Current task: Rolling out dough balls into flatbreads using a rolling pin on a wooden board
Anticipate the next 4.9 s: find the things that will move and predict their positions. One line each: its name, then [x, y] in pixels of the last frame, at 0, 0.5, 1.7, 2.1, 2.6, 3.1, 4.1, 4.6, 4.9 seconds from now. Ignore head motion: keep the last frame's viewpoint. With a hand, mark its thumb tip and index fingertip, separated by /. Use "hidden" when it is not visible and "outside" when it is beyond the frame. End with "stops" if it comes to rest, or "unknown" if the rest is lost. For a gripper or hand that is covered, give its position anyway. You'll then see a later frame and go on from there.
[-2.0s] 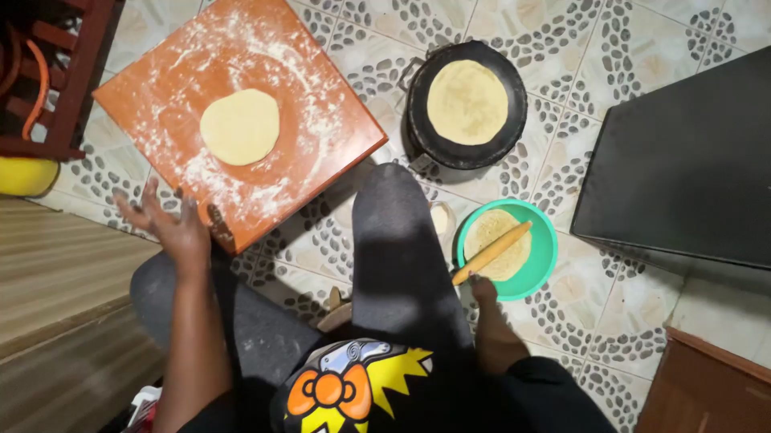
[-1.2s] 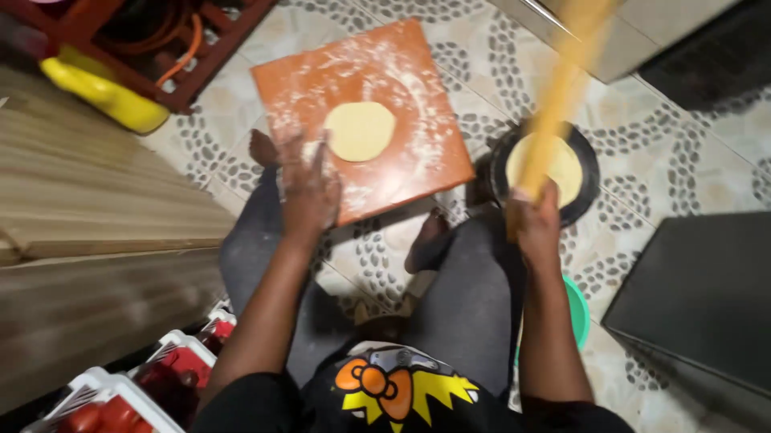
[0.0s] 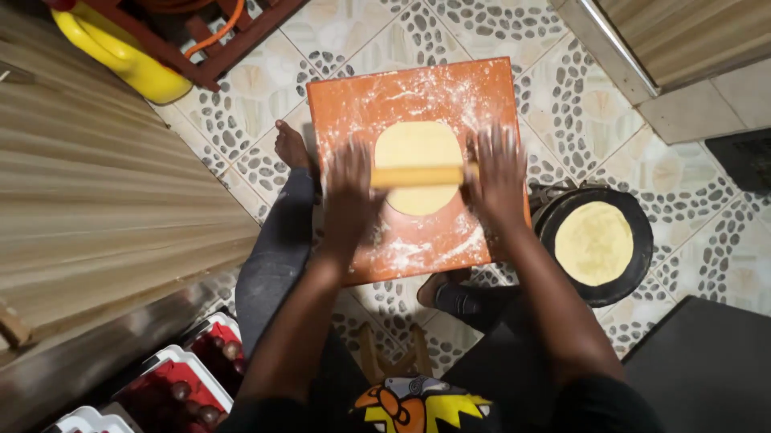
wooden rolling pin: [418, 176] [411, 131] [466, 61] [382, 56] [411, 2] [494, 88] [457, 111] [432, 220] [424, 185]
raw dough disc: [418, 166] [416, 176] [419, 170] [417, 177] [410, 117] [468, 120] [431, 194] [429, 187] [426, 182]
left hand: [394, 184]/[367, 146] [366, 89]/[326, 59] [418, 132]/[412, 121] [403, 155]/[400, 132] [400, 123]/[396, 113] [460, 157]/[463, 148] [437, 206]/[412, 165] [398, 229]/[382, 199] [385, 169]/[362, 136]
right hand: [464, 168]/[478, 131] [453, 80]/[477, 45] [462, 157]/[487, 120] [419, 143]/[423, 100] [448, 92]/[437, 41] [497, 167]/[518, 136] [454, 181]/[475, 157] [462, 232]/[466, 202] [456, 157]/[467, 123]

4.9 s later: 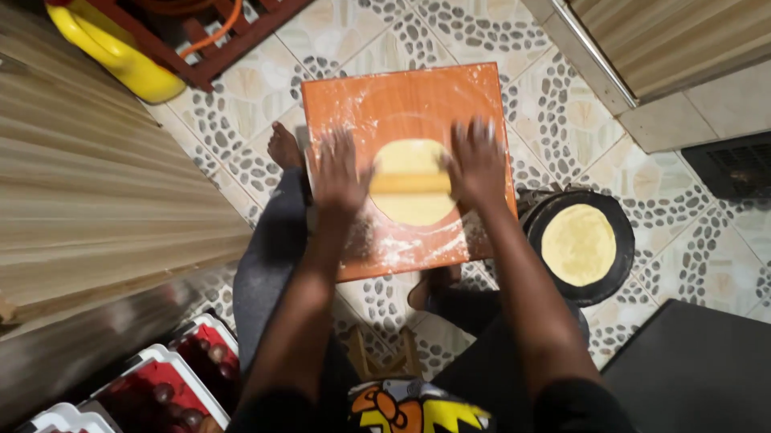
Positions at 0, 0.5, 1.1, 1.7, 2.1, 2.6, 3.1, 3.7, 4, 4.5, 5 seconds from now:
wooden rolling pin: [412, 183] [411, 230] [414, 163] [405, 123] [417, 195] [524, 137] [473, 96] [472, 89] [490, 40] [404, 135] [571, 118]
raw dough disc: [414, 180] [412, 178] [412, 176] [412, 176] [412, 166] [415, 170] [413, 178] [411, 156] [427, 99] [412, 150] [414, 173]
left hand: [374, 166]/[353, 135] [384, 265]/[355, 230] [393, 152]/[362, 111] [359, 72]/[328, 41] [384, 221]/[372, 179] [433, 136]/[441, 120] [433, 145]/[432, 137] [423, 112]/[423, 110] [403, 82]/[408, 77] [381, 186]/[384, 175] [421, 179]/[422, 164]
right hand: [443, 158]/[454, 125] [442, 265]/[454, 223] [452, 139]/[462, 106] [461, 50]/[476, 22] [453, 211]/[458, 181] [486, 190]/[499, 185] [457, 170]/[472, 151] [456, 169]/[462, 157] [470, 133]/[484, 97] [437, 206]/[446, 170] [518, 185]/[539, 174]

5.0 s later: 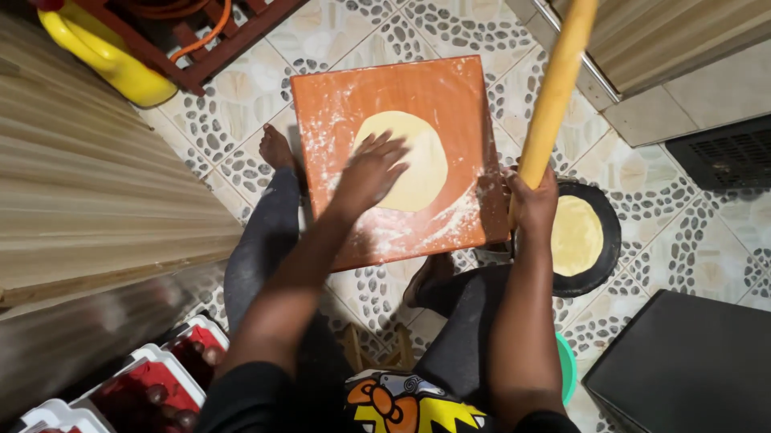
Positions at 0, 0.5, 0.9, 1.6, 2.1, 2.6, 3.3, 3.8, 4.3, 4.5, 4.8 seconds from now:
wooden rolling pin: [553, 102] [547, 93] [554, 93] [543, 100] [534, 93] [384, 167] [404, 130] [403, 186] [380, 111] [383, 145] [381, 173]
raw dough disc: [402, 160] [397, 158] [396, 156] [397, 155] [392, 155] [393, 159] [400, 159] [397, 153] [400, 156] [396, 156] [395, 143]
left hand: [410, 165]/[410, 151] [411, 168]/[379, 131] [463, 187]/[441, 144] [463, 201]/[442, 156] [460, 147]/[434, 113] [337, 171]/[304, 146] [377, 95]/[346, 59] [390, 236]/[361, 191] [337, 79]/[292, 49] [361, 163]/[326, 123] [362, 229]/[331, 186]
right hand: [505, 170]/[524, 158] [510, 167]/[524, 158] [513, 166]/[524, 157] [509, 170]/[521, 157] [508, 165]/[515, 160] [427, 199]/[434, 172] [451, 86]/[457, 57] [446, 202]/[454, 171] [424, 51]/[433, 26] [423, 142]/[430, 106] [432, 213]/[439, 173]

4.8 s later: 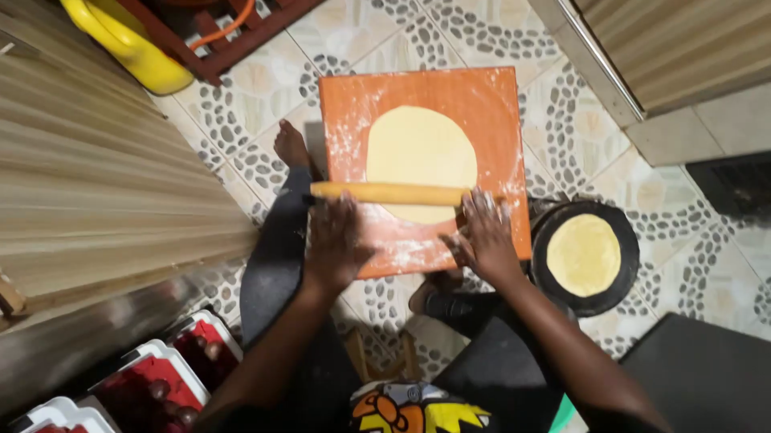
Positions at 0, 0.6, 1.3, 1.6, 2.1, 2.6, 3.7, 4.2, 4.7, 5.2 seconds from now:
wooden rolling pin: [406, 194] [391, 171] [385, 213] [409, 200] [438, 137] [448, 210] [434, 218] [421, 215] [426, 205] [439, 205]
browned flatbread: [583, 255] [583, 255] [583, 255] [583, 255] [583, 255] [583, 255] [573, 274] [585, 267] [604, 267] [587, 267]
left hand: [383, 250]/[355, 205] [366, 200]/[339, 150] [356, 237]/[338, 188] [379, 210]/[366, 161] [412, 85]/[384, 49] [412, 258]/[395, 219] [381, 246]/[365, 221] [375, 250]/[359, 226] [386, 244]/[367, 222] [386, 266]/[370, 244]
right hand: [455, 238]/[465, 198] [434, 188]/[445, 153] [433, 244]/[444, 225] [454, 225]/[464, 201] [501, 97]/[504, 72] [487, 253]/[497, 220] [616, 282]/[622, 279] [590, 243]/[615, 251] [589, 248]/[617, 237] [571, 247]/[593, 228]

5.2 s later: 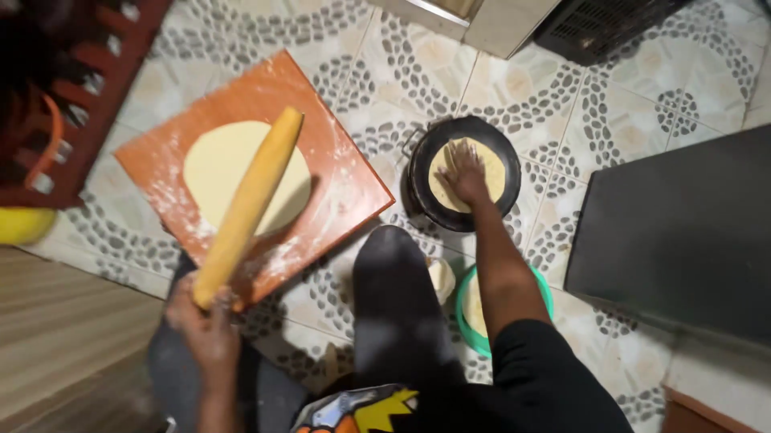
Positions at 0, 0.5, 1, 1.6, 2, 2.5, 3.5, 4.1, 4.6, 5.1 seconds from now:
wooden rolling pin: [248, 207] [262, 200] [290, 216] [283, 213] [280, 212] [274, 214] [200, 204] [174, 187] [161, 183] [168, 185]
left hand: [220, 287]/[203, 277] [263, 286]/[230, 279] [302, 265]/[292, 256] [282, 268]/[293, 268] [281, 272]/[294, 270] [277, 281]/[290, 278] [237, 225]/[226, 220] [214, 204]/[196, 202] [206, 203]/[177, 197] [207, 202]/[187, 198]
right hand: [439, 167]/[450, 139] [310, 265]/[315, 227] [275, 297]/[273, 260] [264, 307]/[258, 270] [265, 306]/[258, 269] [271, 307]/[262, 269] [251, 266]/[250, 231] [298, 203]/[299, 179] [318, 193]/[313, 177] [300, 193]/[302, 183]

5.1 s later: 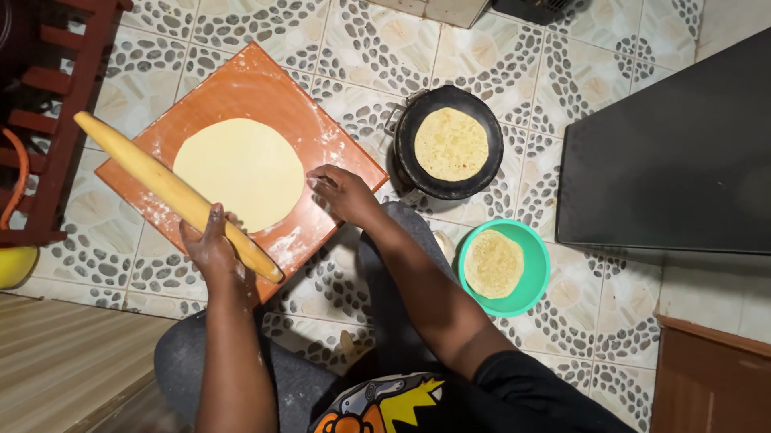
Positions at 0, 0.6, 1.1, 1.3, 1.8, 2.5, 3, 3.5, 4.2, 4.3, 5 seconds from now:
wooden rolling pin: [177, 196] [174, 198] [173, 198] [172, 197] [179, 197] [166, 197] [176, 221] [169, 177] [231, 159] [229, 161] [233, 173]
browned flatbread: [451, 144] [451, 144] [451, 144] [451, 146] [460, 137] [435, 188] [528, 249] [490, 271] stops
left hand: [219, 208]/[197, 207] [212, 206]/[195, 207] [218, 207]/[200, 208] [218, 208]/[200, 209] [222, 212]/[205, 207] [216, 210]/[192, 209] [209, 224]/[190, 223] [219, 230]/[179, 220] [173, 180]/[167, 183] [188, 181]/[176, 183] [182, 181]/[178, 184]
right hand: [310, 185]/[309, 175] [307, 186]/[307, 178] [464, 128]/[463, 121] [451, 122]/[472, 125] [436, 129]/[452, 109] [444, 208]/[442, 192] [537, 248]/[533, 231] [462, 237]/[467, 218] [272, 217]/[287, 199] [270, 222]/[284, 204] [266, 226]/[277, 201]

